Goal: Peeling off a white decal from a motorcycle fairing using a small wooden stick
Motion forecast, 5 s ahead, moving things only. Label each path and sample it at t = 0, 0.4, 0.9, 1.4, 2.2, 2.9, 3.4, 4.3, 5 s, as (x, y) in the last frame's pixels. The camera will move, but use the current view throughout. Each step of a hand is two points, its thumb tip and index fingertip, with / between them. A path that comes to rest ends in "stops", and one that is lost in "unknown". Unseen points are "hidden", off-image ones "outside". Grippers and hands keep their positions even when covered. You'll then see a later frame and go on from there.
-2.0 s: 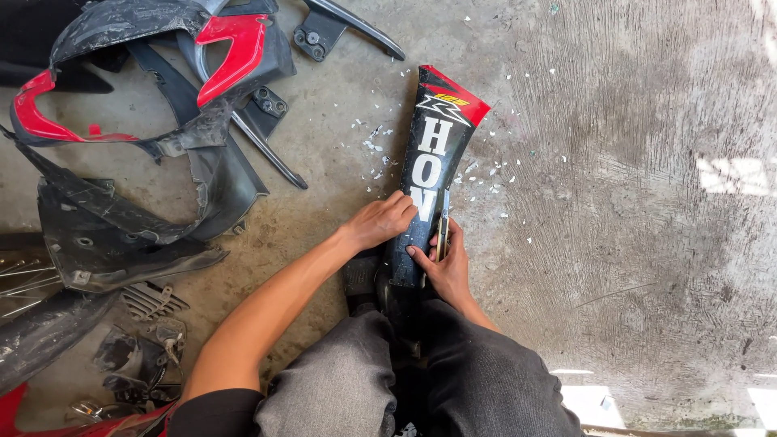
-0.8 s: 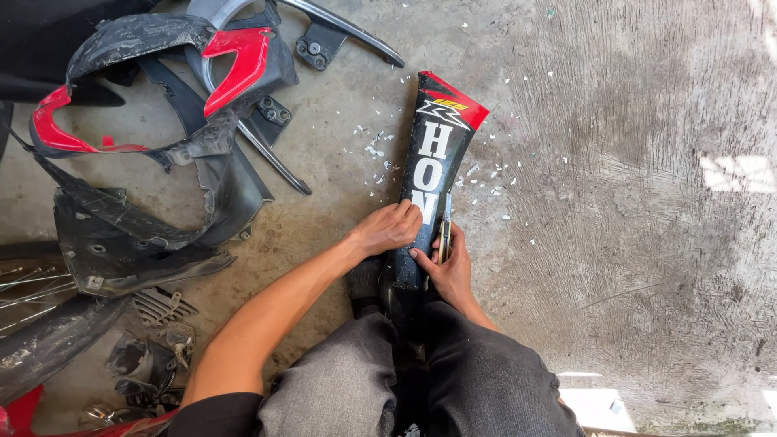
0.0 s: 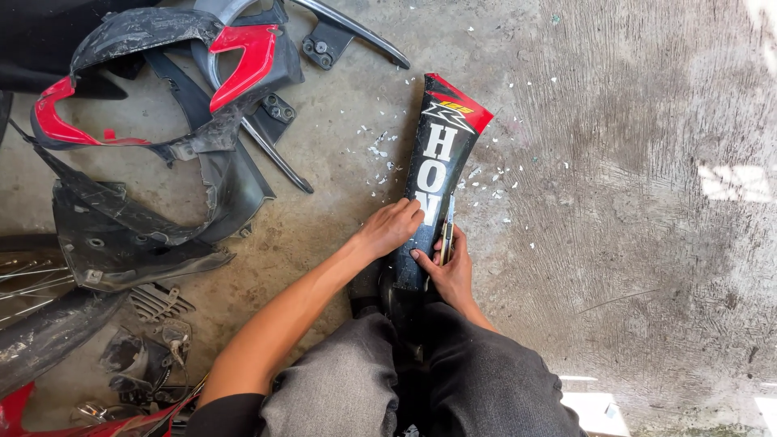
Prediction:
left hand: (415, 215)/(413, 218) (415, 214)/(411, 214) (417, 211)/(410, 213) (413, 217)/(411, 220) (411, 217)/(408, 219) (410, 216)/(408, 220) (412, 216)/(412, 218) (413, 207)/(404, 182) (427, 230)/(401, 190)
right hand: (413, 255)/(447, 227) (413, 255)/(447, 226) (413, 254)/(447, 226) (413, 256)/(448, 228) (413, 254)/(447, 227) (413, 255)/(447, 229) (413, 255)/(448, 228) (450, 238)/(445, 223) (444, 229)/(442, 225)

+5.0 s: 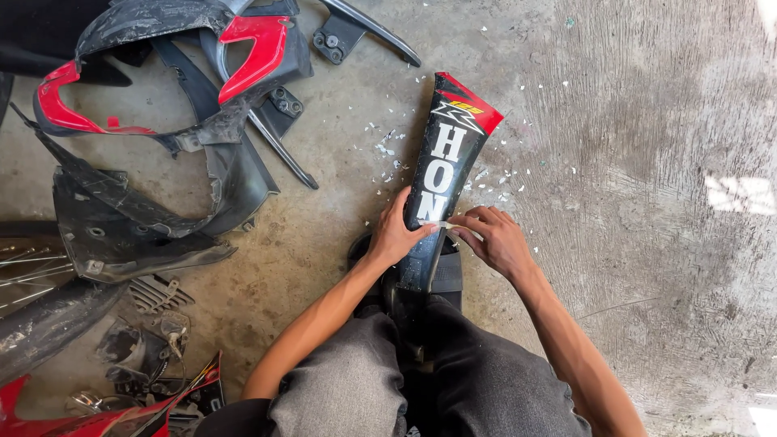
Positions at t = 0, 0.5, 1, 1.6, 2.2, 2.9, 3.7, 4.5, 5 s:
slim utility knife: (452, 227) (451, 224) (449, 218) (452, 205) (447, 236) stops
left hand: (437, 228)/(411, 187) (439, 223)/(412, 189) (439, 220)/(411, 191) (436, 230)/(408, 187) (429, 211)/(420, 215) (427, 208)/(419, 210) (428, 218)/(426, 219) (420, 214)/(419, 215) (420, 213)/(418, 218)
right hand: (455, 229)/(452, 224) (454, 228)/(452, 224) (453, 219)/(454, 215) (453, 204)/(456, 204) (449, 236)/(446, 226) (430, 244)/(447, 223) (418, 255)/(447, 226) stops

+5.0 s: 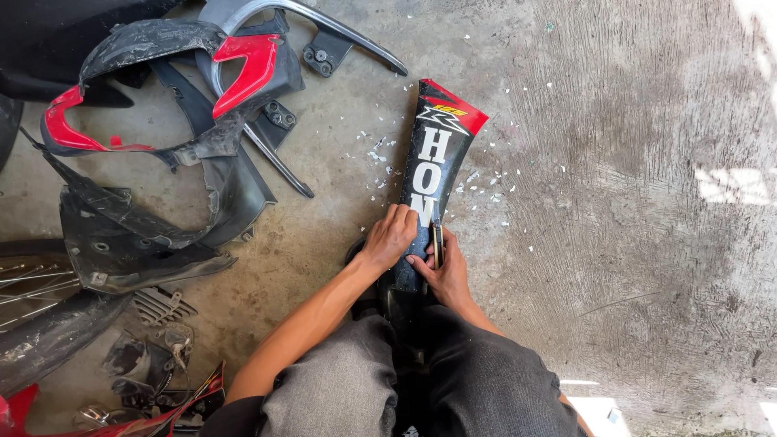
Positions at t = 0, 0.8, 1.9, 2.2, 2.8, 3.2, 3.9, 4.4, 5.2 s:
slim utility knife: (436, 242) (403, 235) (397, 252) stops
left hand: (408, 219)/(407, 223) (414, 244)/(415, 238) (397, 237)/(401, 243) stops
right hand: (409, 260)/(436, 230) (410, 255)/(419, 234) (422, 220)/(424, 221) (422, 221)/(425, 217) (415, 224)/(417, 222) (415, 218)/(422, 216) (422, 222)/(425, 227) (420, 218)/(422, 218) (415, 222)/(415, 218)

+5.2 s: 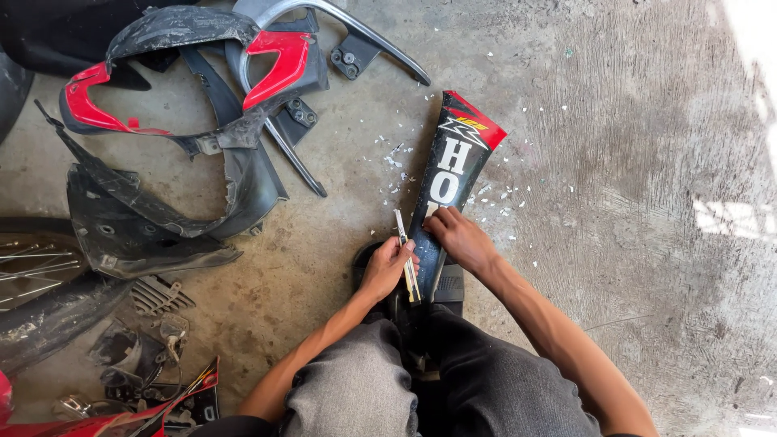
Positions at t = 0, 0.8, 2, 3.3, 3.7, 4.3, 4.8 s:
right hand: (431, 228)/(431, 224) (434, 223)/(438, 220) (435, 206)/(443, 205) (433, 224)/(437, 229) stops

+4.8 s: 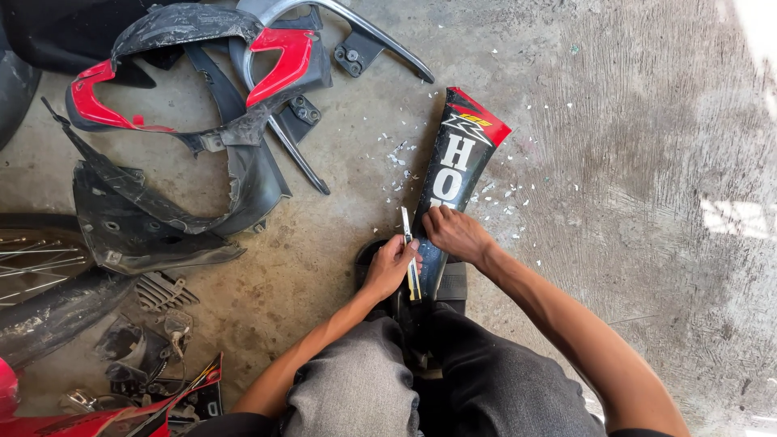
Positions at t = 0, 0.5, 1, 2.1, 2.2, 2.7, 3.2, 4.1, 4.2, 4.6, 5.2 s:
slim utility knife: (410, 254) (411, 254) (409, 254) (411, 255) (410, 253) (418, 245) (453, 242) (452, 237) (453, 236) (451, 237) (465, 236)
left hand: (414, 243)/(415, 249) (416, 244)/(416, 250) (414, 243)/(415, 250) (415, 242)/(417, 249) (415, 242)/(417, 249) (424, 247)/(424, 243) (436, 243)/(407, 200) (446, 231)/(420, 196) (446, 231)/(421, 196) (444, 230)/(421, 196) (429, 225)/(425, 223)
right hand: (438, 222)/(439, 224) (439, 226)/(438, 226) (440, 222)/(440, 225) (429, 218)/(437, 216) (429, 219)/(436, 217) (418, 273)/(428, 256) (459, 251)/(454, 238) (455, 241)/(451, 231) (454, 241)/(451, 232) (454, 242)/(452, 233) (471, 245)/(460, 242)

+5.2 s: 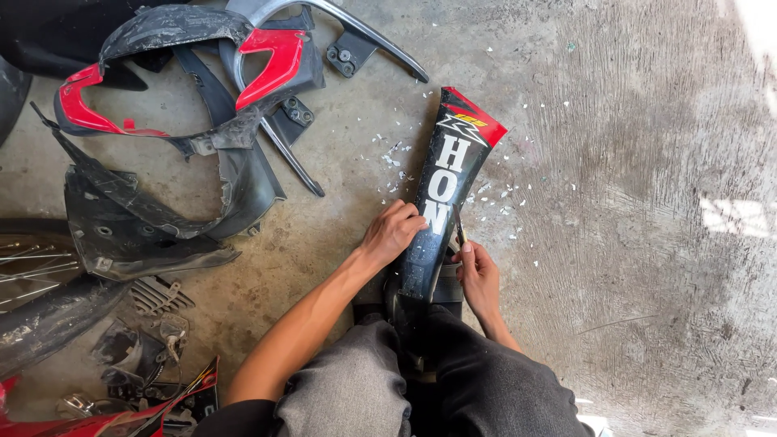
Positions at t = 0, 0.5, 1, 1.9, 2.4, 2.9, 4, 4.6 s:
slim utility knife: (461, 237) (454, 247) (457, 247) (457, 247) (447, 240) (443, 236) stops
left hand: (425, 226)/(422, 224) (423, 217)/(413, 221) (421, 223)/(418, 223) (424, 220)/(423, 222) (434, 241)/(409, 203) (433, 233)/(411, 202) stops
right hand: (468, 246)/(457, 243) (417, 267)/(452, 235) (420, 268)/(454, 236) (421, 267)/(456, 233) (448, 244)/(443, 233) stops

